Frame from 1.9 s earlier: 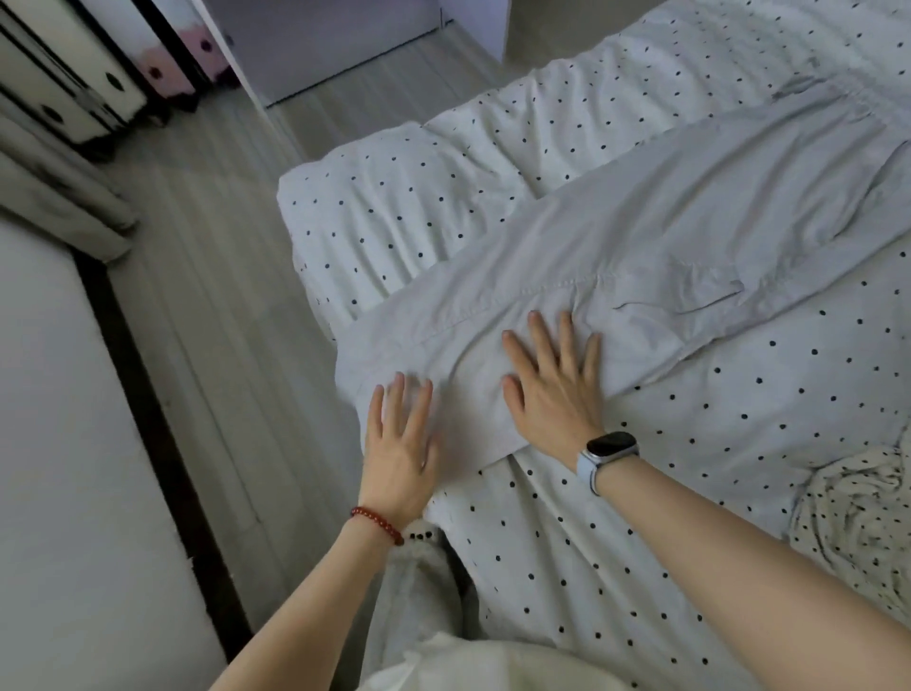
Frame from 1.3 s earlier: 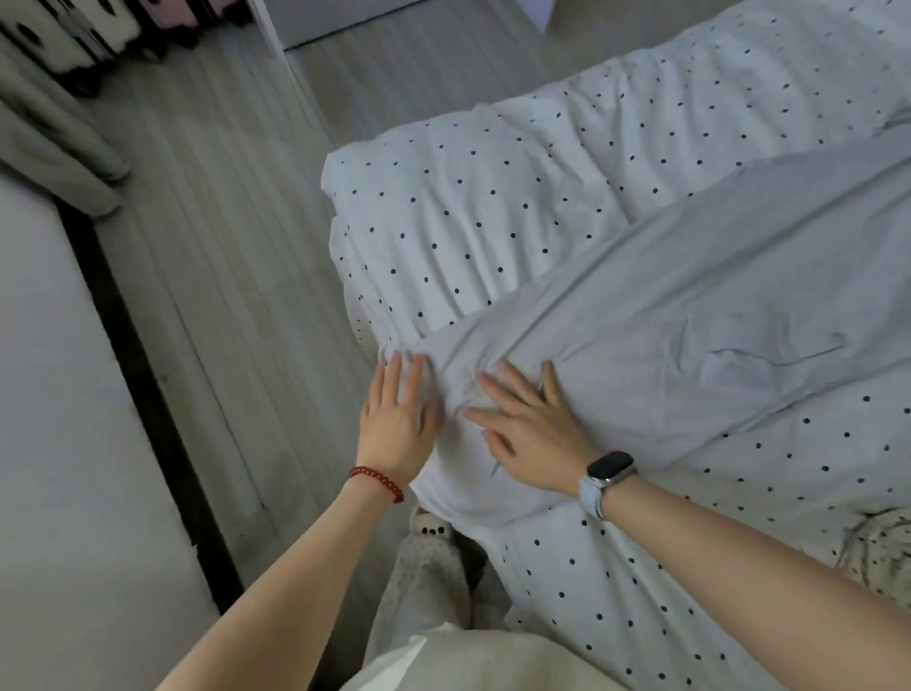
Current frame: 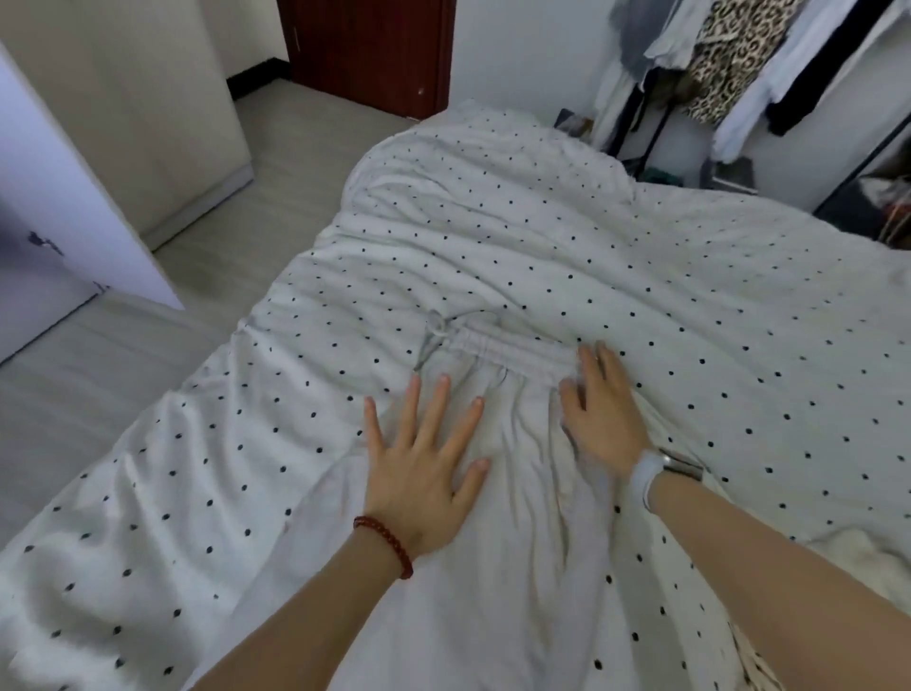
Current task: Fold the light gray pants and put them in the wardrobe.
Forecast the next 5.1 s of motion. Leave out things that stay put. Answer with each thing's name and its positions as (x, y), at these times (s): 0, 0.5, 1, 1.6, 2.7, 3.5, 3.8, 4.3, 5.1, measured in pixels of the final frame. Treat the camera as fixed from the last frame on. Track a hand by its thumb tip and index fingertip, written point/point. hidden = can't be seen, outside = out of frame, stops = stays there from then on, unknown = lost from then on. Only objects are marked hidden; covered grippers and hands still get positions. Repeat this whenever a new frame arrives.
light gray pants: (463, 549) (480, 530) outside outside outside outside outside outside outside
left hand: (482, 448)/(470, 402) (504, 462)/(498, 403) (203, 463)/(257, 459) (268, 668)/(252, 637) (185, 680)/outside outside outside outside outside
right hand: (560, 375)/(579, 340) (560, 354)/(568, 327) (453, 646)/(416, 595) outside/(410, 633) (517, 575)/(539, 518) outside outside outside outside

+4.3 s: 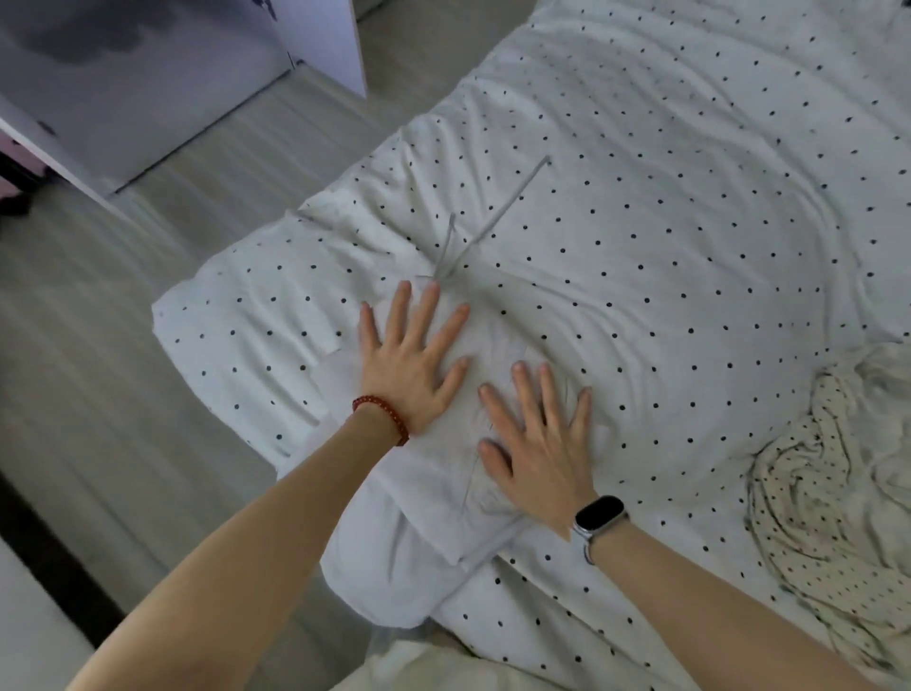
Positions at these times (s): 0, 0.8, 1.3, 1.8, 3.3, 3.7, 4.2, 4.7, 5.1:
light gray pants: (448, 442) (471, 420) (635, 225) (577, 311) (600, 305) (600, 305) (585, 323) (635, 223) (588, 310)
left hand: (464, 360)/(459, 309) (470, 358)/(481, 329) (659, 95)/(676, 50) (519, 321)/(563, 257) (594, 161)/(595, 134) (592, 220)/(582, 181) (575, 330)/(602, 257) (573, 154)/(555, 126) (556, 253)/(543, 237)
right hand: (487, 446)/(489, 392) (548, 396)/(572, 398) (806, 121)/(817, 107) (613, 354)/(626, 334) (749, 233)/(749, 223) (702, 273)/(708, 268) (650, 264)/(664, 265) (714, 215)/(722, 176) (608, 338)/(607, 344)

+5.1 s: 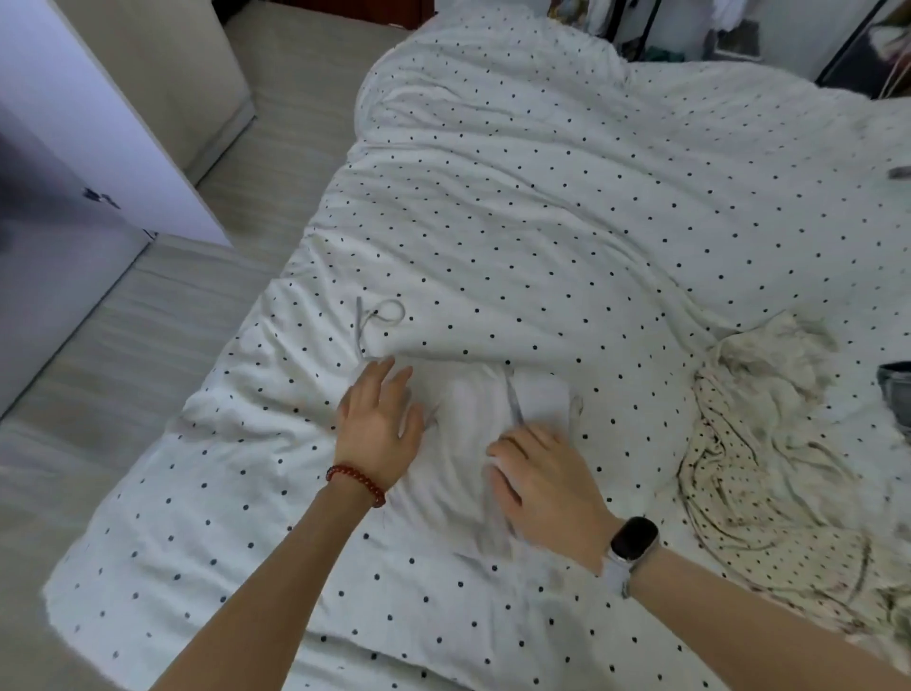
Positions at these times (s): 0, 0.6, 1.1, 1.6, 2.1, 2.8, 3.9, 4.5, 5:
light gray pants: (463, 449) (467, 457) (467, 452) (474, 454) (475, 452) (480, 457) (464, 478) outside hidden
left hand: (419, 401)/(409, 378) (425, 352)/(417, 369) (409, 347)/(400, 349) (389, 363)/(365, 366) (366, 371)/(362, 403) (406, 375)/(385, 350) (418, 431)/(379, 409) unknown
right hand: (489, 465)/(496, 463) (556, 381)/(555, 385) (577, 372)/(575, 371) (580, 403)/(584, 424) (600, 423)/(597, 453) (574, 418)/(603, 389) (556, 419)/(592, 382) outside unknown

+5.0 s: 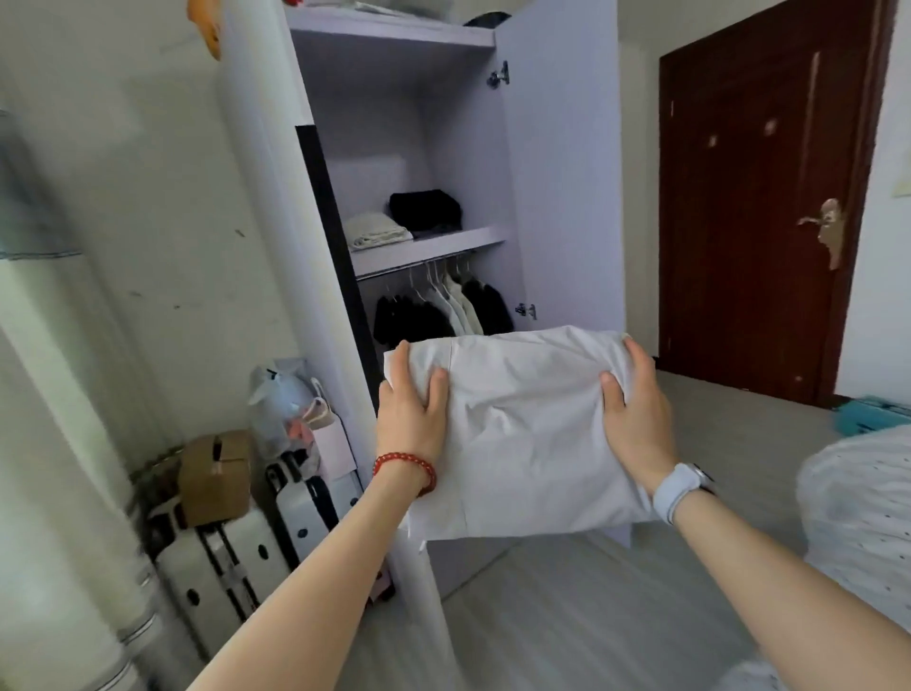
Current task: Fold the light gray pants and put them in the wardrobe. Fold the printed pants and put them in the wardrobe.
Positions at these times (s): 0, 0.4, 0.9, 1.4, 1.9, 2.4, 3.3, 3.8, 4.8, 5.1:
light gray pants: (515, 435) (510, 367) (504, 271) (442, 213) (376, 201) (370, 223) (370, 223) hidden hidden hidden
left hand: (439, 366)/(403, 336) (457, 320)/(432, 301) (468, 246)/(450, 236) (402, 191)/(385, 180) (336, 182)/(321, 176) (340, 201)/(331, 195) (398, 233)/(393, 224) (459, 422)/(453, 421) outside unknown
right hand: (607, 371)/(623, 335) (580, 321)/(594, 295) (543, 244)/(551, 229) (469, 191)/(475, 175) (390, 176)/(392, 165) (373, 194)/(369, 189) (424, 227)/(416, 226) (459, 412)/(458, 416) outside unknown

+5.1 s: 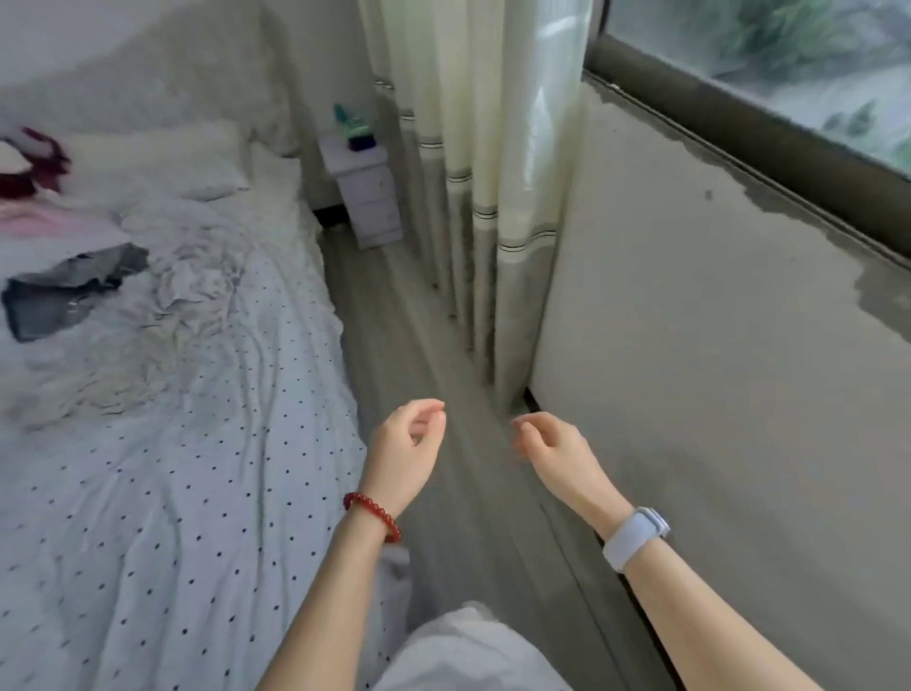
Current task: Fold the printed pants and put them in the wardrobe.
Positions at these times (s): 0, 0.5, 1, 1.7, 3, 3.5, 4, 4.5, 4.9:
cream printed pants: (192, 292) (192, 292) (192, 292) (191, 290) outside outside outside outside outside
cream polka-dot garment: (85, 378) (85, 378) (85, 378) (85, 378) (39, 193) (64, 213) hidden hidden hidden
left hand: (437, 413)/(446, 405) (213, 267)/(219, 267) (174, 276)/(166, 283) (181, 305)/(177, 304) outside outside outside unknown
right hand: (526, 426)/(507, 426) (293, 254)/(284, 264) (207, 241)/(204, 246) (210, 261)/(205, 264) outside outside outside unknown

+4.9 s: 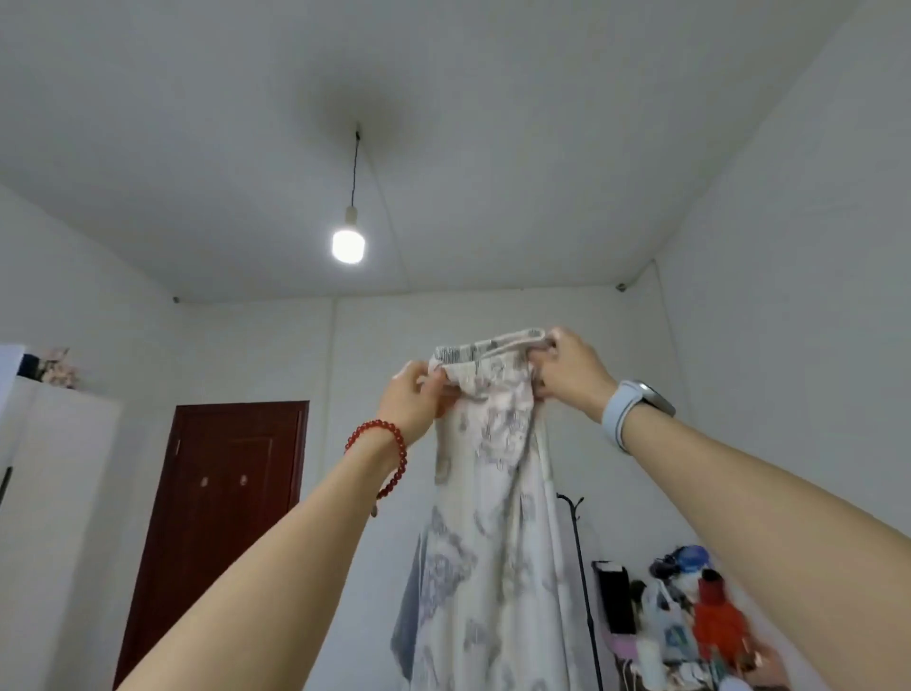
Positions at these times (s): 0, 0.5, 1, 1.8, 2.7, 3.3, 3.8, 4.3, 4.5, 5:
cream printed pants: (495, 520) (468, 514) (428, 602) outside outside outside outside outside hidden hidden
left hand: (439, 366)/(446, 379) (427, 338)/(425, 348) (389, 417)/(386, 398) outside outside outside outside outside outside unknown
right hand: (532, 352)/(532, 352) (514, 337)/(514, 343) (461, 420)/(461, 421) outside outside outside outside outside outside unknown

